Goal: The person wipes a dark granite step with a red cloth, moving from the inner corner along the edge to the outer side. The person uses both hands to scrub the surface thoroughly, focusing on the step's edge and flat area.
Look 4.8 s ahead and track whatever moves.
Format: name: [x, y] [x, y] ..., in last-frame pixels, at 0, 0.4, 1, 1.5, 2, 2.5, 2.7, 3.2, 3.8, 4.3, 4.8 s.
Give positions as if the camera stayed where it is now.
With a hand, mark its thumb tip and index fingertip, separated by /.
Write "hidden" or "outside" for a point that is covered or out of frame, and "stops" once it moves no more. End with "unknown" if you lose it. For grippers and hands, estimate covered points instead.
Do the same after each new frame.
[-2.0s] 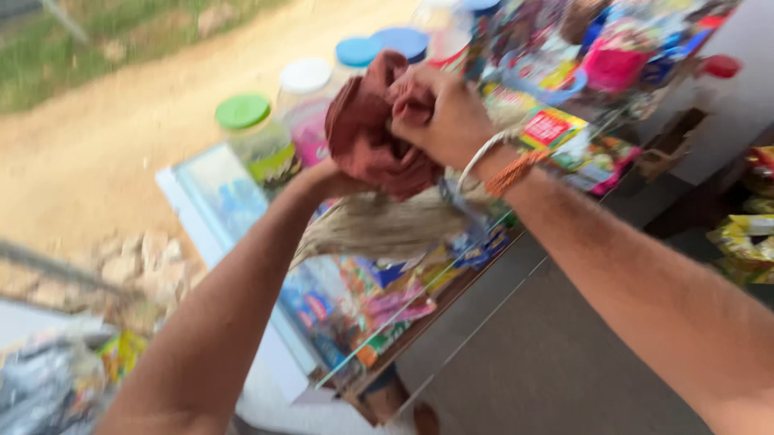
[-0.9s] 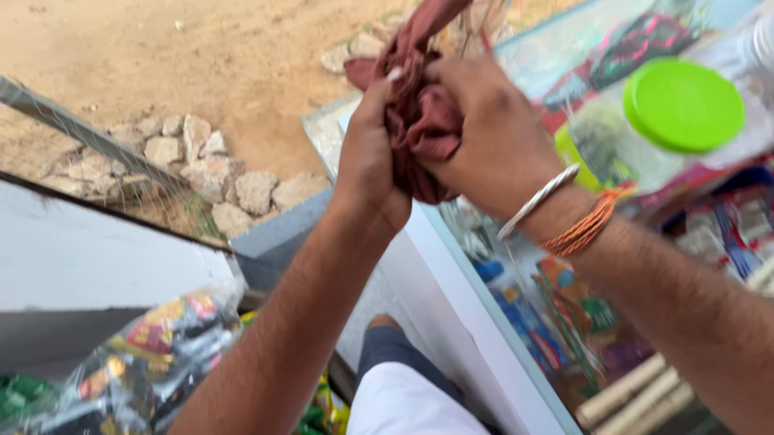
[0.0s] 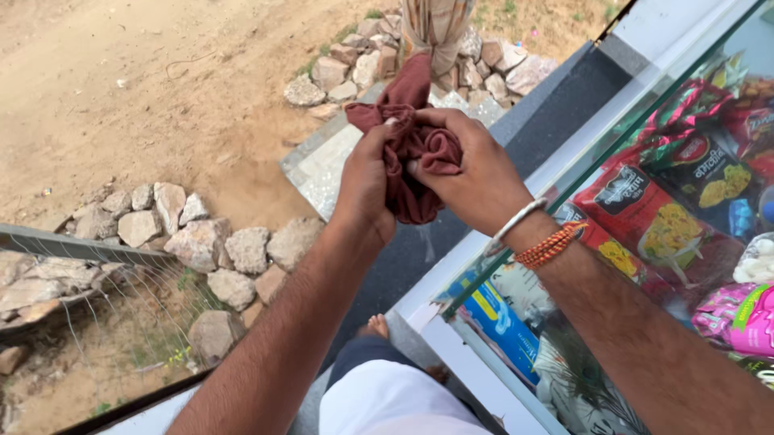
red cloth: [411, 145] [417, 136] [458, 61] [485, 99] [486, 75] [505, 18] [516, 25] [561, 40] [581, 81] [580, 91] [666, 46]
left hand: [390, 129]/[412, 133] [394, 122]/[400, 124] [449, 38]/[469, 59] [483, 90]/[496, 86] [475, 79]/[489, 73] [499, 9]/[515, 8] [509, 14]/[525, 15] [563, 27]/[570, 33] [580, 76]/[588, 79] [590, 67]/[584, 66] [584, 71]/[578, 70]
right hand: [413, 178]/[415, 131] [435, 138]/[450, 108] [446, 65]/[494, 34] [499, 101]/[502, 103] [488, 75]/[496, 74] [500, 22]/[524, 25] [514, 34]/[538, 30] [560, 46]/[571, 57] [568, 88]/[581, 86] [565, 90]/[577, 92] [651, 58]/[676, 40]

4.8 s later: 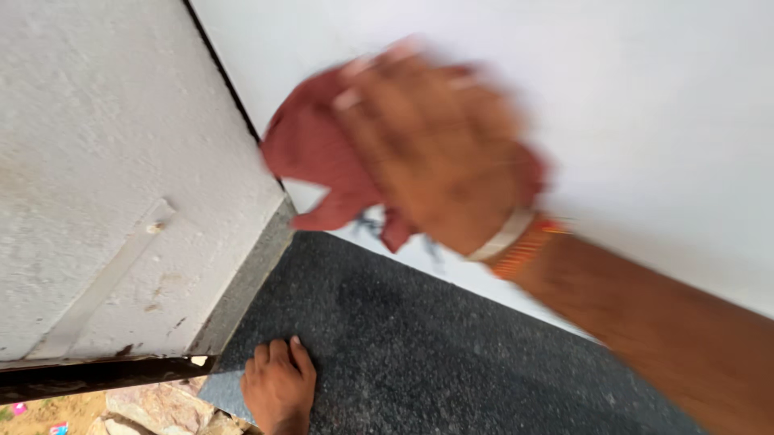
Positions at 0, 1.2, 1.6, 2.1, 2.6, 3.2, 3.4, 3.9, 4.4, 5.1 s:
red cloth: [363, 151] hidden hidden outside [413, 136] [419, 290] [397, 282] [341, 261] [322, 267] [311, 264]

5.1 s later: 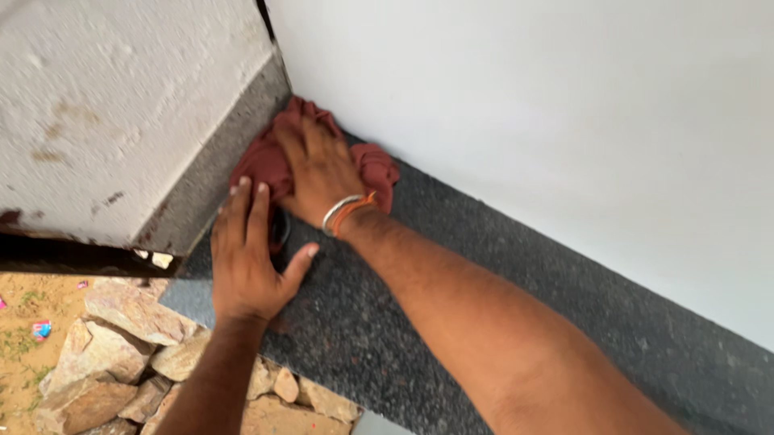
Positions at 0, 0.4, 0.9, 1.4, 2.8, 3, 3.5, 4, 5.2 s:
red cloth: [307, 162] [410, 237] [312, 163] [257, 294] [540, 427] [480, 366] [482, 328] [290, 167] [462, 326]
left hand: [316, 245]/[260, 187] [318, 255]/[280, 203] [283, 244]/[237, 202] [269, 322]/[238, 263] outside/[537, 405] [435, 333]/[433, 304] [307, 242]/[297, 214] [287, 240]/[259, 213] [278, 260]/[256, 241]
right hand: [280, 196]/[281, 124] [373, 260]/[391, 184] [281, 173]/[277, 122] [216, 310]/[210, 254] [493, 418]/[497, 369] [436, 359]/[452, 319] [429, 307]/[463, 260] [248, 178]/[258, 121] [414, 334]/[453, 258]

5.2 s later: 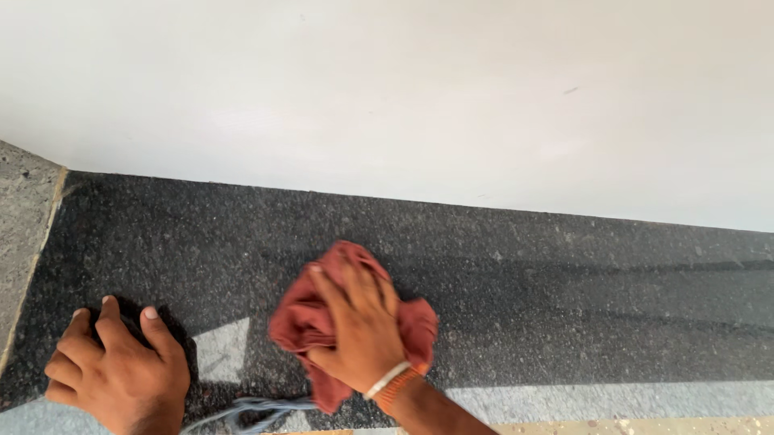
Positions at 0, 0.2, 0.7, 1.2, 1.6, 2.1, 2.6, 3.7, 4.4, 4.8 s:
red cloth: [345, 320] [296, 322] [342, 272] [282, 353] [504, 376] [273, 263] [507, 267] [417, 265] [326, 307] [320, 333]
left hand: [147, 335]/[114, 327] [151, 328]/[111, 323] [161, 317]/[108, 312] [152, 316]/[103, 311] [135, 318]/[87, 311] unknown
right hand: [305, 348]/[311, 263] [242, 345]/[265, 281] [294, 292]/[319, 213] [234, 417]/[227, 319] [456, 430]/[449, 333] [232, 287]/[247, 215] [454, 265]/[490, 209] [377, 283]/[389, 217] [280, 336]/[268, 267] [347, 359]/[325, 296]

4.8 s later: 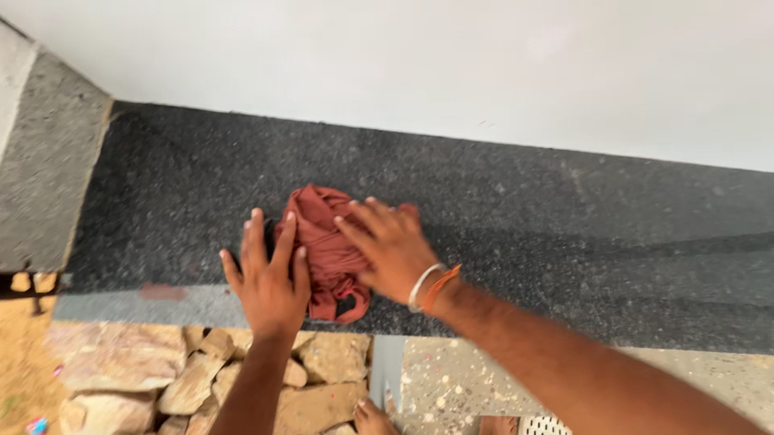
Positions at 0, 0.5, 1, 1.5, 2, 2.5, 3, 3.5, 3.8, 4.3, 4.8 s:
red cloth: [333, 248] [231, 212] [165, 170] [185, 271] [409, 267] [321, 246] [433, 229] [272, 197] [317, 163] [372, 275] [475, 219]
left hand: [306, 245]/[297, 210] [262, 198]/[254, 164] [169, 166]/[156, 136] [201, 275]/[177, 247] [430, 258]/[404, 228] [322, 245]/[288, 204] [419, 230]/[420, 173] [271, 194]/[228, 143] [319, 172]/[295, 108] [356, 280]/[341, 219] [453, 220]/[462, 164]
right hand: [357, 276]/[338, 215] [290, 223]/[272, 185] [173, 206]/[151, 153] [217, 303]/[198, 264] [437, 270]/[435, 262] [313, 269]/[311, 237] [421, 228]/[433, 208] [252, 206]/[233, 187] [315, 180]/[302, 156] [347, 292]/[341, 254] [463, 224]/[465, 187]

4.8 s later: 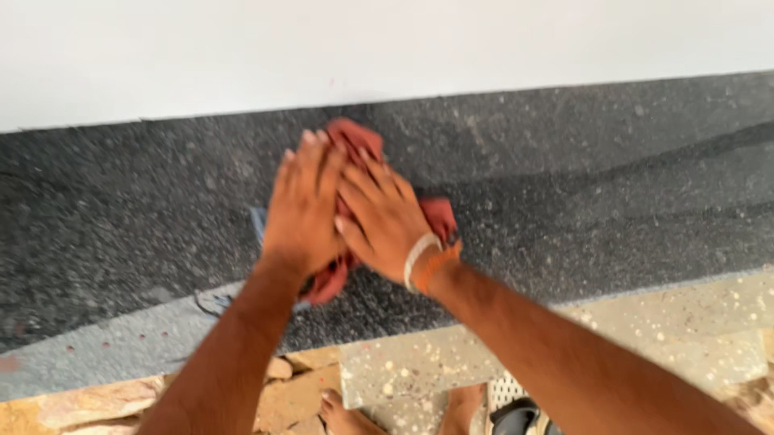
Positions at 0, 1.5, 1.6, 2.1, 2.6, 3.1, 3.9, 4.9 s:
red cloth: [357, 208] [477, 278] [482, 275] [299, 172] [403, 258] [471, 164] [511, 275] [427, 202]
left hand: [338, 212]/[328, 148] [462, 296]/[450, 233] [463, 291]/[459, 232] [312, 174]/[298, 119] [392, 270]/[417, 229] [461, 186]/[481, 131] [506, 300]/[531, 250] [418, 220]/[440, 153]
right hand: [338, 219]/[336, 174] [437, 317]/[443, 268] [443, 317]/[456, 263] [253, 194]/[281, 134] [349, 297]/[392, 234] [438, 174]/[462, 142] [475, 310]/[502, 254] [388, 230]/[407, 171]

